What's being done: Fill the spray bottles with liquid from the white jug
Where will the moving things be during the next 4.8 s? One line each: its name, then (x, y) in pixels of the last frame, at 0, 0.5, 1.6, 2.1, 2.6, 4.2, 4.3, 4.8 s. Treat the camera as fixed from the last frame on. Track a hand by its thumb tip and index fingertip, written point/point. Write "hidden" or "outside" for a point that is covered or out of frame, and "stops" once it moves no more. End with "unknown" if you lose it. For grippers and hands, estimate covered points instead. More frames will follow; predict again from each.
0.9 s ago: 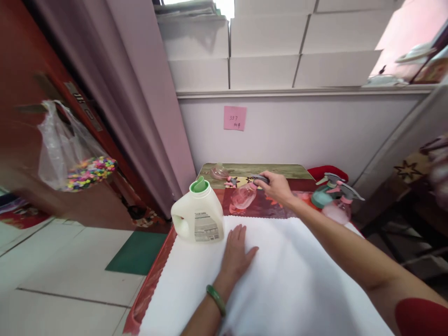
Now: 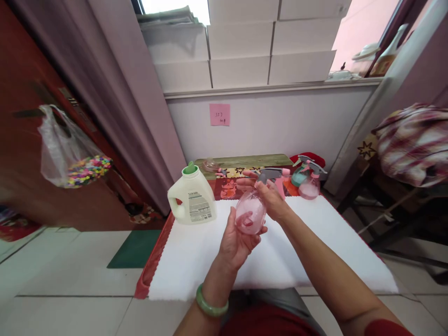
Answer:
white jug with green spout: (192, 198) (192, 198) (192, 198) (192, 198) (192, 198) (193, 199) (193, 200) (201, 201)
translucent pink bottle body: (250, 213) (250, 215) (252, 223) (238, 218) (242, 199) (249, 200) stops
grey and pink spray head with tube: (272, 178) (283, 182) (307, 169) (295, 191) (296, 204) stops
left hand: (234, 205)/(254, 211) (261, 228)/(242, 217) (231, 214)/(263, 230) (242, 228)/(234, 217) (242, 201)/(236, 197) (183, 246)/(174, 245) (182, 245)/(174, 245) (186, 244)/(181, 243)
right hand: (255, 182)/(245, 181) (263, 173)/(263, 189) (293, 157)/(285, 174) (295, 196)/(301, 193) (307, 207)/(304, 199) (191, 200)/(199, 178) (193, 203)/(199, 186) (204, 207)/(213, 190)

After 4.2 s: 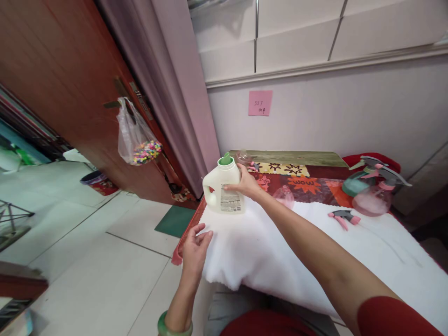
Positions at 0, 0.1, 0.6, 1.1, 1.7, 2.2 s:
white jug with green spout: (225, 188) (224, 188) (232, 191) (220, 206) (216, 209) (215, 204)
left hand: (213, 230)/(205, 227) (212, 230)/(204, 227) (215, 229)/(210, 226) (216, 229)/(207, 214) (226, 228)/(211, 213) (222, 221)/(209, 205)
right hand: (223, 188)/(232, 167) (224, 191)/(232, 175) (236, 198)/(245, 182) (250, 205)/(246, 193) (265, 201)/(257, 198) (266, 199)/(258, 197)

